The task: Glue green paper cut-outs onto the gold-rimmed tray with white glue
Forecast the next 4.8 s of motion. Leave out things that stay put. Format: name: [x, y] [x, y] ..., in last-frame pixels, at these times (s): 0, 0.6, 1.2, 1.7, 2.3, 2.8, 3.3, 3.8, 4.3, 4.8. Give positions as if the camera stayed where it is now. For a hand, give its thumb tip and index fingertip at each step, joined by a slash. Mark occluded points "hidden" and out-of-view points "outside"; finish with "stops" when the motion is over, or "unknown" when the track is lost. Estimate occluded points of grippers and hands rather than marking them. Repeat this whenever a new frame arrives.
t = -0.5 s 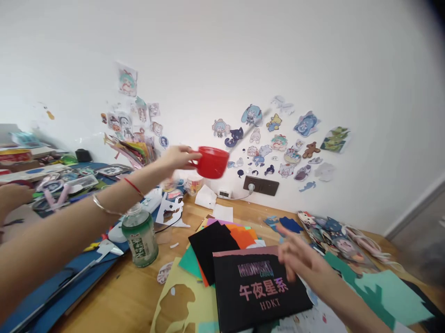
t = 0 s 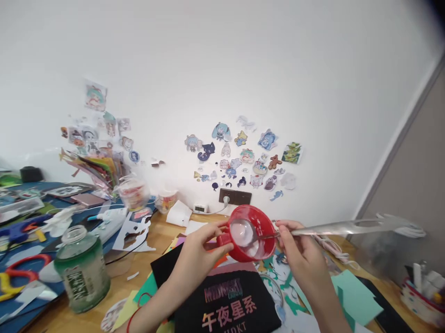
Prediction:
red plastic cup of white glue: [250, 233] [232, 241] [228, 234] [230, 234] [225, 230] [229, 233] [224, 225] [222, 224] [218, 219] [225, 228]
long metal spoon: [306, 231] [269, 256] [268, 262] [286, 238] [281, 252] [269, 251] [258, 251] [248, 250] [245, 259] [266, 252]
left hand: [231, 246]/[220, 247] [209, 244]/[198, 250] [202, 242]/[192, 251] [209, 243]/[198, 250] [206, 243]/[189, 245] [204, 244]/[189, 251] [201, 237]/[188, 246] [198, 236]/[185, 245] [195, 232]/[184, 242] [204, 238]/[195, 246]
right hand: [281, 226]/[277, 226] [280, 280]/[267, 271] [268, 267]/[259, 264] [280, 229]/[271, 241] [297, 264]/[283, 257] unknown

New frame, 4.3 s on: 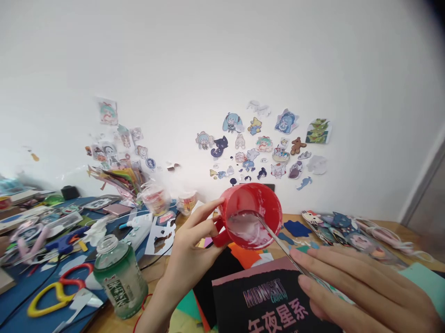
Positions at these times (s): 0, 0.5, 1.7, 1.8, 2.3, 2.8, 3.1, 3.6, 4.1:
red plastic cup of white glue: [250, 216] [259, 225] [244, 211] [241, 211] [239, 214] [243, 215] [251, 218] [258, 225] [260, 224]
long metal spoon: [298, 263] [325, 252] [320, 234] [318, 236] [305, 240] [307, 242] [314, 242] [321, 256] [313, 267]
left hand: [227, 233]/[217, 245] [237, 239]/[229, 249] [232, 228]/[225, 238] [231, 228]/[223, 236] [229, 230]/[220, 234] [231, 230]/[222, 235] [238, 233]/[227, 240] [243, 240]/[232, 246] [244, 240]/[235, 247]
right hand: [322, 294]/[297, 286] [320, 250]/[306, 250] [316, 227]/[308, 238] [310, 229]/[303, 239] [302, 242]/[290, 240] [308, 247]/[295, 249] [314, 255]/[302, 255] [319, 252]/[327, 282] [332, 293]/[336, 327]

